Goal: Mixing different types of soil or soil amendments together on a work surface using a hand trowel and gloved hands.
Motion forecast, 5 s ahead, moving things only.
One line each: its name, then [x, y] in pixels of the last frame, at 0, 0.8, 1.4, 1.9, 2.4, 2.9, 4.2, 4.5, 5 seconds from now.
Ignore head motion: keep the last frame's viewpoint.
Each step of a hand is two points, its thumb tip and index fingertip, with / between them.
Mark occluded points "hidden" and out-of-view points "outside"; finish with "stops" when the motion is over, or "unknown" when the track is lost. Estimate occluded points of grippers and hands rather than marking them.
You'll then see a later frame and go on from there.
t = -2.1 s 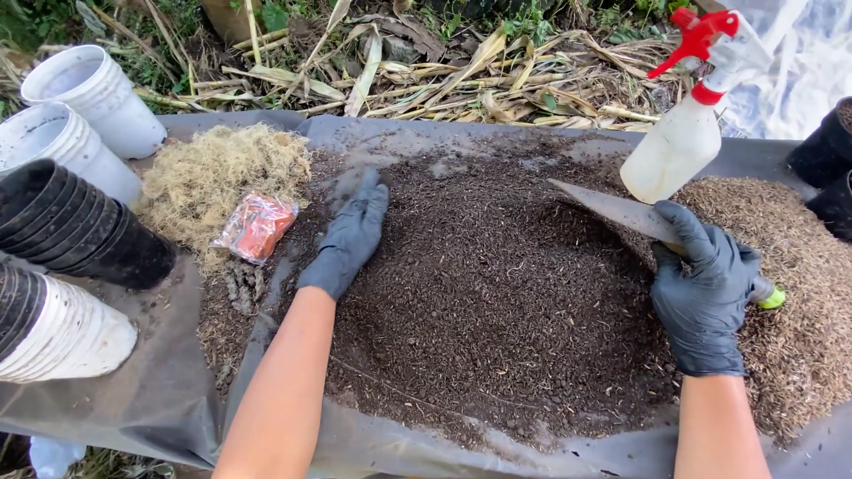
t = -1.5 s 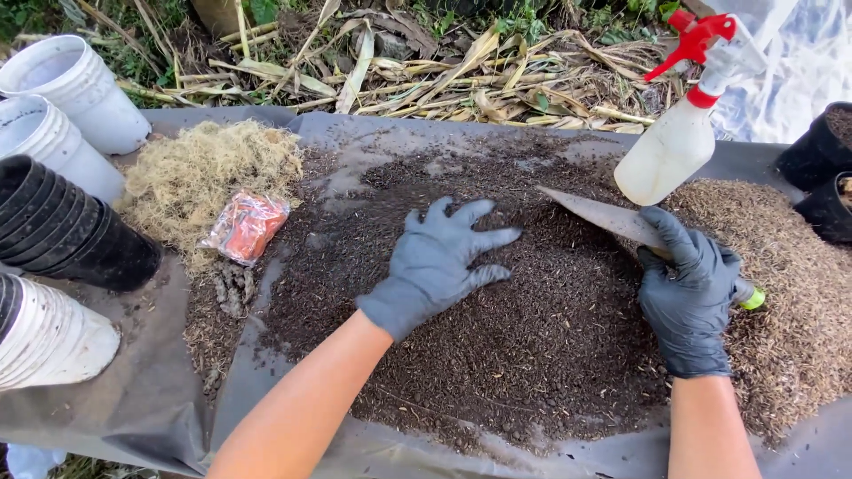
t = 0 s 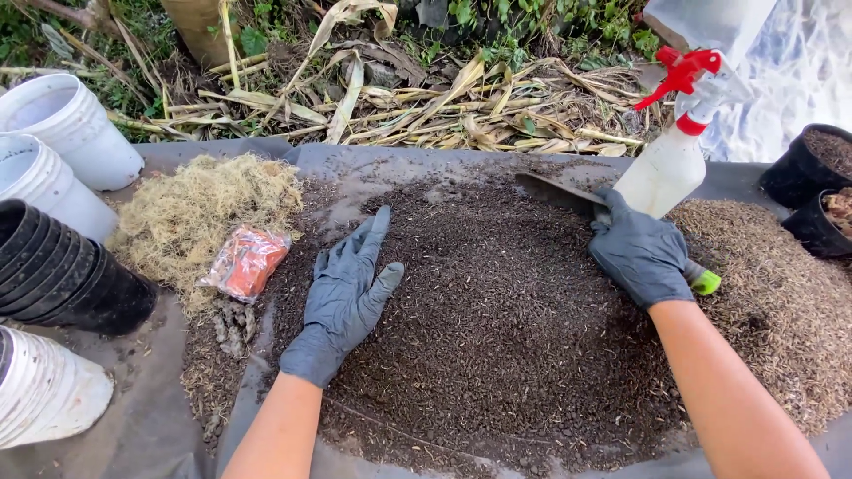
metal hand trowel with green-tipped handle: [606, 213] [496, 185] [543, 238] [660, 280] [645, 317] [605, 352] [534, 387] [648, 353] [628, 390]
pile of dark soil mix: [479, 319] [482, 314] [470, 315] [483, 319] [484, 322] [488, 322] [497, 312] [494, 316] [494, 319]
left hand: [402, 266]/[387, 207] [380, 243]/[366, 194] [398, 267]/[384, 229] [380, 282]/[402, 241] [411, 278]/[409, 241] [409, 276]/[420, 231] [345, 238]/[351, 212] [351, 243]/[353, 215] [394, 264]/[370, 218]
right hand: [596, 227]/[598, 199] [492, 196]/[484, 172] [550, 235]/[504, 225] [684, 298]/[648, 246] [651, 331]/[619, 281] [618, 358]/[603, 316] [573, 389]/[539, 351] [645, 372]/[643, 323] [674, 402]/[626, 361]

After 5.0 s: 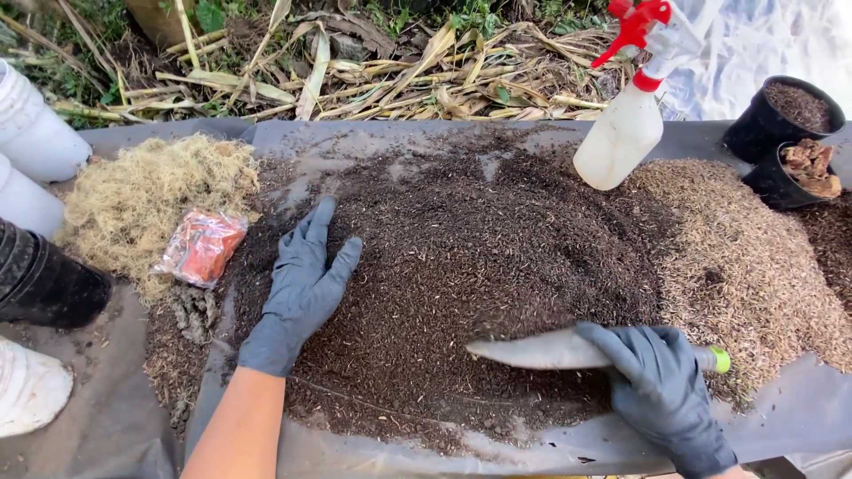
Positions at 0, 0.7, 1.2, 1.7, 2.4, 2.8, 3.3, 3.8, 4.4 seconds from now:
metal hand trowel with green-tipped handle: [588, 350] [639, 256] [629, 219] [575, 174] [426, 181] [522, 213] [627, 219] [516, 310] [598, 272]
pile of dark soil mix: [459, 290] [445, 292] [458, 296] [455, 290] [446, 299] [446, 291] [445, 294] [452, 293] [443, 300]
left hand: [349, 240]/[325, 195] [347, 240]/[317, 202] [350, 241]/[323, 207] [346, 240]/[320, 206] [328, 229]/[311, 188] [379, 259]/[366, 210] [347, 264]/[368, 242] [387, 273]/[374, 213] [392, 295]/[408, 256]
right hand: [633, 357]/[585, 322] [634, 265]/[644, 221] [621, 222]/[621, 196] [574, 198]/[568, 169] [436, 197]/[414, 184] [542, 207]/[493, 202] [655, 231]/[597, 191] [522, 312]/[489, 266] [607, 295]/[590, 234]

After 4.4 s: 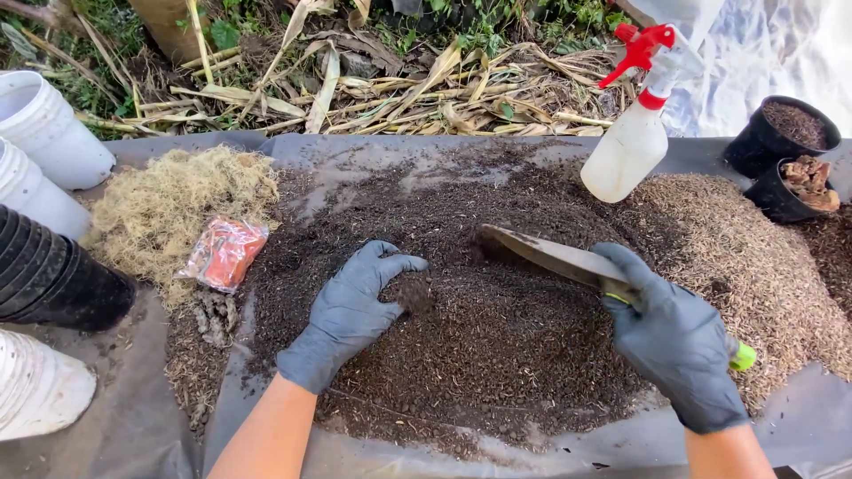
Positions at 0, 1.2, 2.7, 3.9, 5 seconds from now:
metal hand trowel with green-tipped handle: [610, 279] [580, 293] [498, 169] [639, 252] [642, 253]
pile of dark soil mix: [459, 306] [466, 307] [467, 300] [488, 304] [482, 296]
left hand: [410, 301]/[426, 264] [390, 273]/[369, 196] [322, 231]/[302, 204] [304, 295]/[291, 270] [413, 240]/[407, 222]
right hand: [619, 302]/[601, 243] [593, 304]/[575, 258] [498, 188]/[487, 154] [636, 263]/[637, 228] [637, 263]/[639, 225]

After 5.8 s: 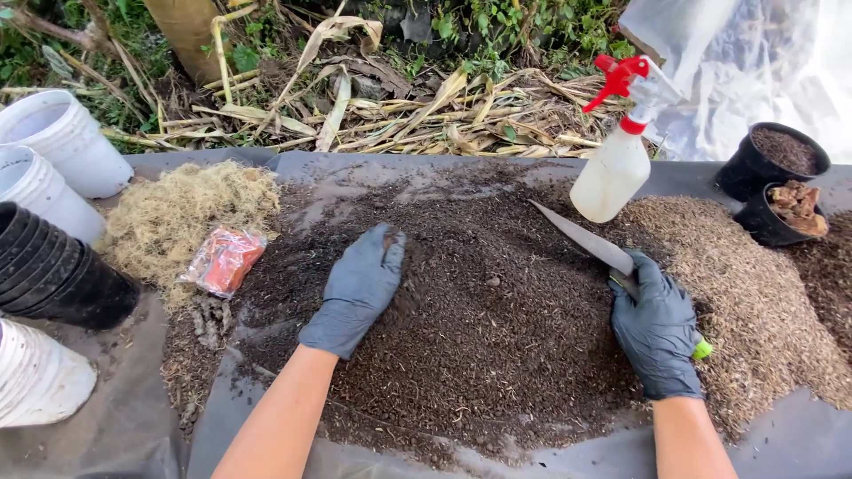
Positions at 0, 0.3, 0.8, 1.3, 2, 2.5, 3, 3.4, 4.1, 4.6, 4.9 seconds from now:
left hand: [401, 238]/[397, 233] [502, 273]/[495, 216] [516, 265]/[537, 237] [409, 318]/[411, 272] [351, 294]/[365, 265] [348, 293]/[368, 267] [333, 275]/[350, 264] [340, 275]/[344, 262] [338, 256]/[335, 245] [335, 264]/[341, 249] [342, 263]/[344, 245]

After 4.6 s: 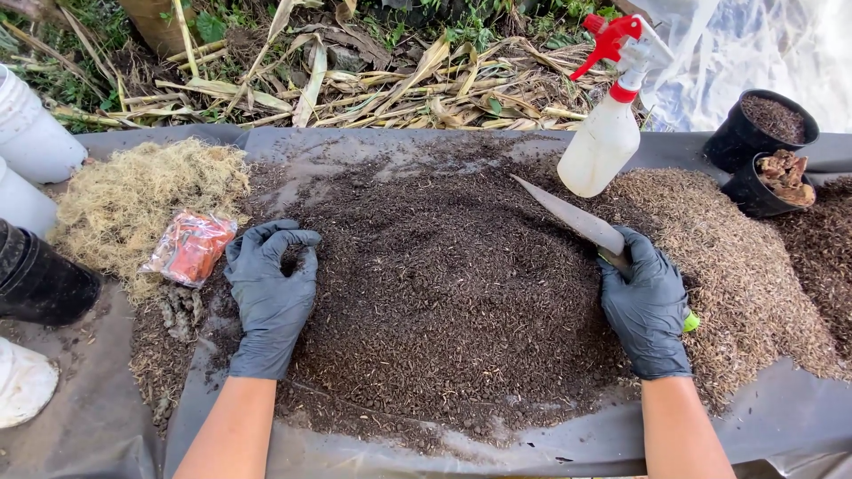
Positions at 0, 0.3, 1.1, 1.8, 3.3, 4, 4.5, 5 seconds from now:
metal hand trowel with green-tipped handle: [611, 245] [614, 242] [618, 244] [548, 294] [592, 259] stops
left hand: [310, 249]/[315, 233] [317, 248]/[318, 229] [323, 250]/[307, 222] [322, 250]/[309, 237] [326, 258]/[310, 241] stops
right hand: [601, 252]/[614, 235] [601, 248]/[616, 233] [596, 254]/[618, 234] [559, 297]/[542, 274] [579, 263]/[596, 244] stops

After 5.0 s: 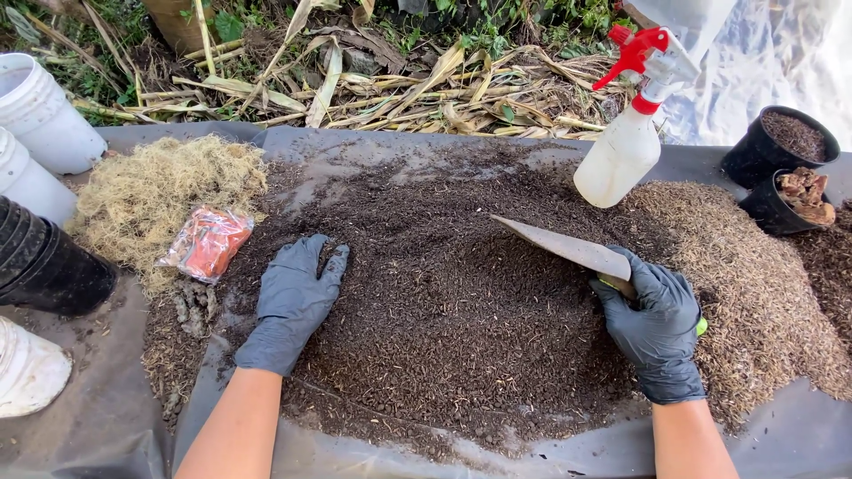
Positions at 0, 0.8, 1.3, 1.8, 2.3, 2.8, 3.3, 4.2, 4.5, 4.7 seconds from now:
metal hand trowel with green-tipped handle: [610, 266] [577, 331] [513, 410] [581, 280] [611, 412] [580, 252] [641, 238] [623, 243] stops
left hand: [338, 262]/[321, 236] [339, 257]/[324, 235] [335, 250]/[327, 234] [333, 249]/[325, 234] [334, 251]/[328, 240] [332, 249]/[327, 245] [343, 280]/[324, 247] [439, 246]/[435, 222] [473, 277]/[470, 215] [454, 275]/[460, 224]
right hand: [597, 279]/[615, 250] [576, 348]/[584, 311] [536, 403]/[513, 376] [570, 297]/[587, 264] [647, 410]/[605, 377] [582, 259]/[590, 245] [638, 246]/[646, 231] [619, 252]/[625, 234] stops

